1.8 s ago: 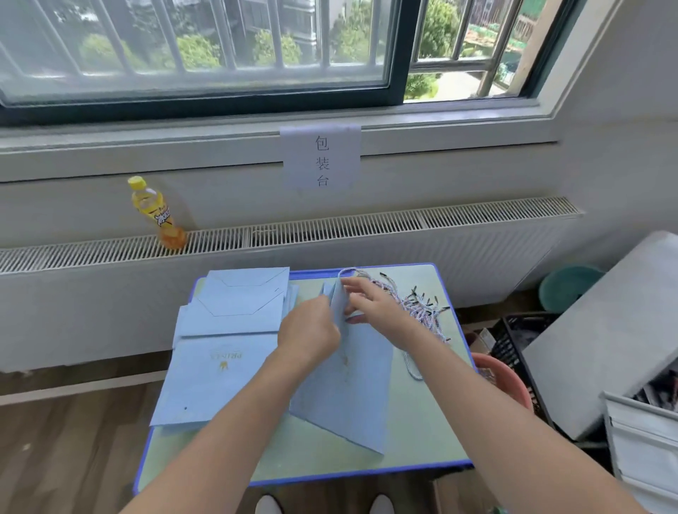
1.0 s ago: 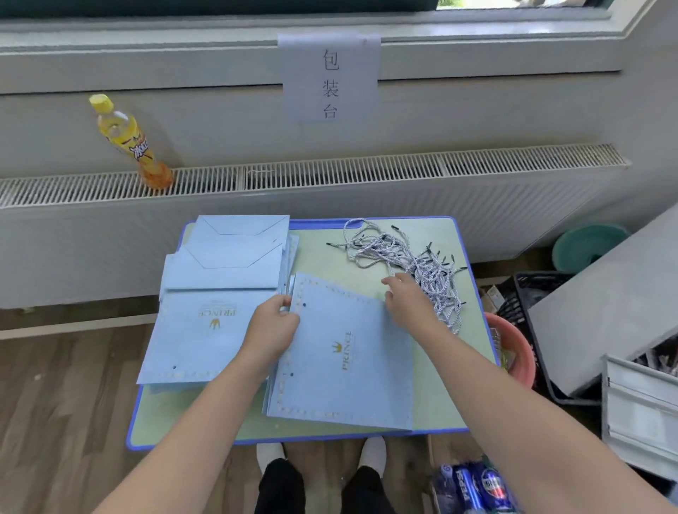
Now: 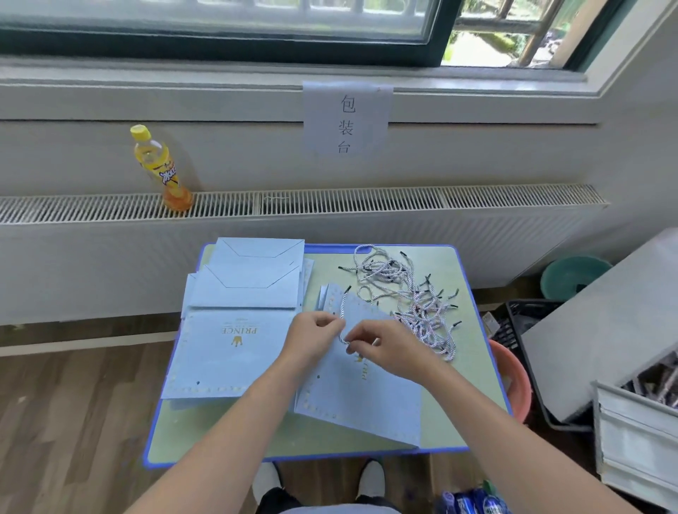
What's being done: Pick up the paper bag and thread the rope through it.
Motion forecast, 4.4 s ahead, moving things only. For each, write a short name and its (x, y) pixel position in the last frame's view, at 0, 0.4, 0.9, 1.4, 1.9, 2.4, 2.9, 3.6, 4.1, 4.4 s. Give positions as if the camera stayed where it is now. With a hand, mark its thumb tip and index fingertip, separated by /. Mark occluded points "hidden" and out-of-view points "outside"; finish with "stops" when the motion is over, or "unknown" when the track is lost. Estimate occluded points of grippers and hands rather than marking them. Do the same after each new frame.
light blue paper bag: (360, 373) (360, 373) (355, 370) (357, 371) (359, 354) (371, 348) (379, 345) (352, 336) (345, 333) (345, 333)
white braided rope handle: (345, 331) (359, 357) (371, 346) (370, 343) (363, 334) (378, 331) (380, 327) (350, 294) (344, 290) (349, 301)
left hand: (343, 319)/(344, 330) (341, 329)/(344, 333) (327, 325)/(322, 302) (335, 322)/(344, 298) (318, 314)/(353, 290) (357, 278)/(351, 280) (365, 306)/(354, 317) (305, 324)/(328, 320) (329, 327)/(329, 330) (325, 316)/(328, 324)
right hand: (356, 344)/(347, 344) (343, 301)/(342, 304) (352, 313)/(342, 308) (349, 310)/(343, 312) (340, 302)/(338, 296) (371, 302)/(363, 291) (369, 293)/(367, 286) (344, 304)/(342, 304) (337, 290)/(340, 290) (343, 308)/(353, 318)

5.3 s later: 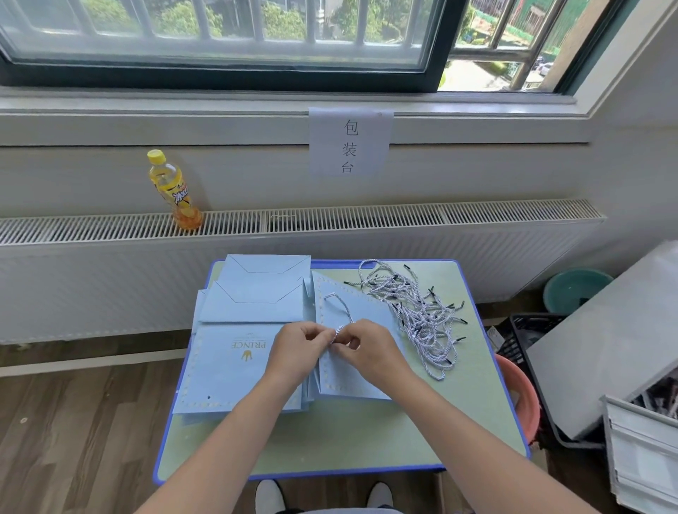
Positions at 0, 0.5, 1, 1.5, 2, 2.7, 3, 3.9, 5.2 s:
light blue paper bag: (355, 339) (356, 341) (362, 343) (367, 340) (370, 330) (386, 326) (393, 315) (381, 319) (379, 369)
white braided rope handle: (345, 313) (348, 315) (356, 321) (357, 322) (366, 308) (371, 309) hidden hidden hidden
left hand: (332, 329)/(338, 337) (320, 344)/(332, 327) (330, 346)/(330, 324) (337, 358)/(344, 328) (352, 344)/(361, 315) (346, 320)/(358, 320) (338, 315)/(359, 304) (365, 284)/(366, 290) (337, 336)/(350, 292)
right hand: (331, 344)/(333, 345) (347, 337)/(351, 341) (352, 354)/(358, 353) (349, 358)/(355, 360) (355, 333)/(363, 341) (383, 325)/(377, 320) (405, 306)/(403, 320) (419, 261)/(399, 266) (399, 319)/(398, 321)

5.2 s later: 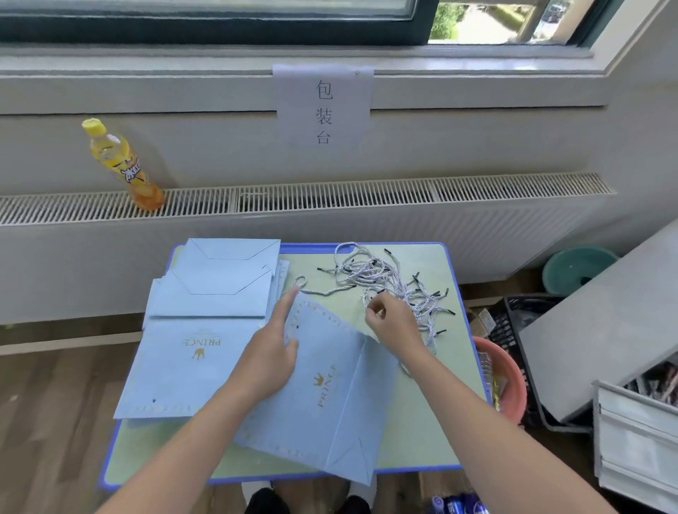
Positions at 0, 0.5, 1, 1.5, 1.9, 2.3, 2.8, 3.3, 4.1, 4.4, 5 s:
light blue paper bag: (320, 387) (316, 399) (311, 403) (312, 403) (312, 401) (309, 395) (320, 394) (331, 382) (334, 361) (326, 351) (307, 341)
white braided rope handle: (373, 307) (335, 328) (323, 351) (320, 341) (314, 333) (307, 324) (313, 319) (321, 314) (323, 321) (324, 323) (312, 299)
left hand: (291, 337)/(306, 288) (317, 338)/(320, 352) (311, 345)/(316, 350) (292, 335)/(300, 321) (299, 333)/(313, 322) (280, 334)/(317, 314) (297, 318)/(301, 322) (283, 324)/(297, 315) (340, 342)/(325, 359) (296, 347)/(285, 366) (285, 346)/(305, 339)
right hand: (370, 312)/(368, 315) (324, 360)/(316, 361) (316, 331)/(313, 330) (313, 334)/(310, 331) (317, 330)/(312, 332) (291, 335)/(293, 320) (312, 334)/(305, 323) (334, 319)/(339, 325) (312, 319)/(312, 323) (329, 334)/(325, 331) (316, 311)/(313, 311)

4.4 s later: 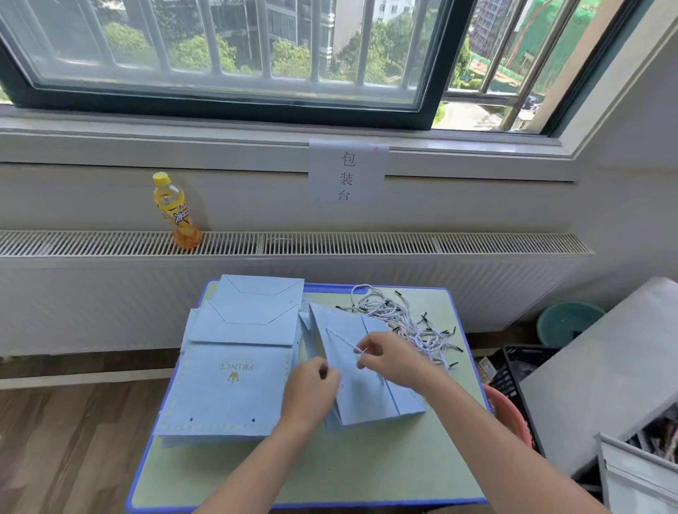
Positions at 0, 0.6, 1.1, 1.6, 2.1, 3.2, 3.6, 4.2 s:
light blue paper bag: (363, 369) (347, 359) (347, 359) (344, 358) (349, 357) (361, 348) (366, 349) (366, 359)
white braided rope handle: (355, 349) (346, 327) (336, 332) (336, 339) (342, 337) (361, 325) (362, 330) (370, 345)
left hand: (331, 369)/(325, 383) (321, 368)/(339, 362) (333, 362)/(334, 371) (316, 360)/(319, 335) (323, 369)/(344, 338) (347, 357)/(357, 326) (329, 342)/(349, 338) (351, 333)/(356, 341)
right hand: (360, 359)/(356, 356) (350, 337)/(347, 337) (338, 367)/(336, 359) (345, 371)/(339, 371) (351, 374)/(346, 375) (358, 358)/(360, 364) (369, 352)/(374, 359) (360, 320)/(362, 319)

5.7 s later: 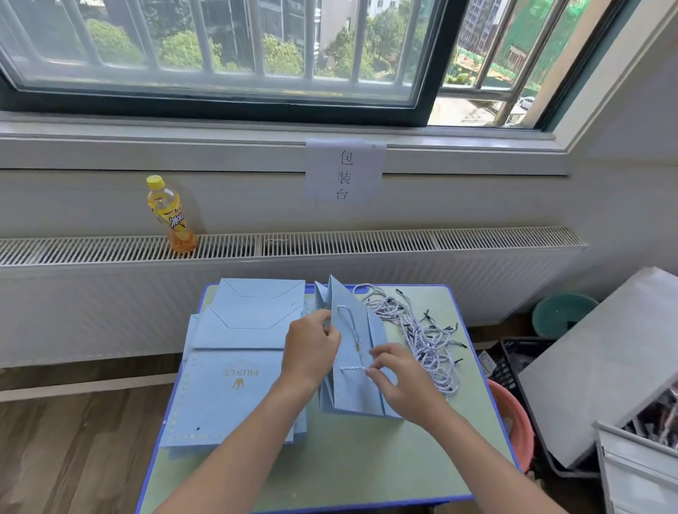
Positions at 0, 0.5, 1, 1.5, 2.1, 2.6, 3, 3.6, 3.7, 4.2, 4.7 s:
light blue paper bag: (358, 352) (375, 343) (405, 334) (413, 334) (417, 334) (417, 337) (403, 346) (402, 350) (401, 350) (393, 355) (388, 364)
white braided rope handle: hidden hidden (370, 348) (389, 343) (375, 339) (406, 347) (406, 355) (401, 358) (401, 358) (394, 360) (388, 357)
left hand: (329, 327)/(337, 327) (347, 316)/(361, 293) (362, 311)/(374, 302) (397, 338)/(399, 326) (383, 370)/(384, 375) (379, 314)/(376, 285) (394, 319)/(390, 301) (383, 325)/(381, 325) (377, 324)/(384, 316) (365, 319)/(366, 305) (344, 351)/(333, 344)
right hand: (370, 369)/(369, 371) (385, 326)/(378, 310) (431, 322)/(410, 294) (432, 321)/(418, 305) (438, 318)/(422, 306) (442, 317)/(450, 331) (442, 325)/(442, 330) (433, 324)/(432, 331) (434, 324)/(431, 331) (423, 323)/(428, 322) (427, 343)/(426, 346)

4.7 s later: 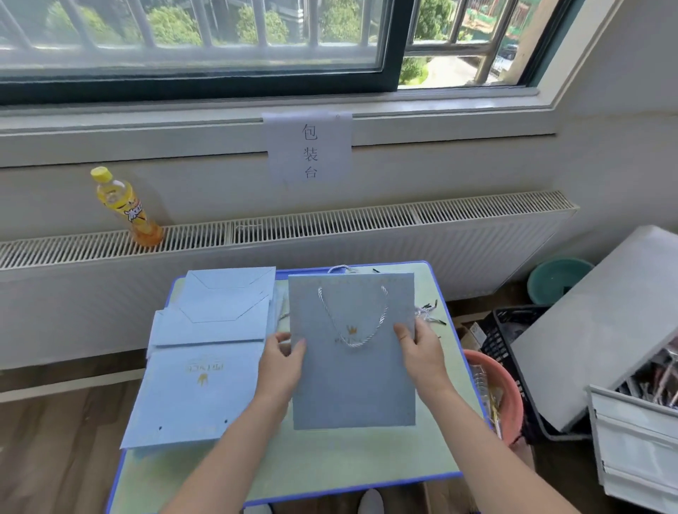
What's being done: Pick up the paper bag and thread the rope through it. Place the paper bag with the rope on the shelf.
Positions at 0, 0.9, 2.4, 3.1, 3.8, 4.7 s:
light blue paper bag: (353, 351) (344, 393) (192, 390) outside hidden hidden
white braided rope handle: (353, 343) (344, 378) (187, 368) outside hidden hidden
left hand: (305, 340)/(295, 334) (338, 382)/(333, 355) (155, 451)/(105, 409) outside unknown
right hand: (394, 325)/(394, 328) (354, 370)/(352, 346) (255, 363)/(274, 329) outside unknown

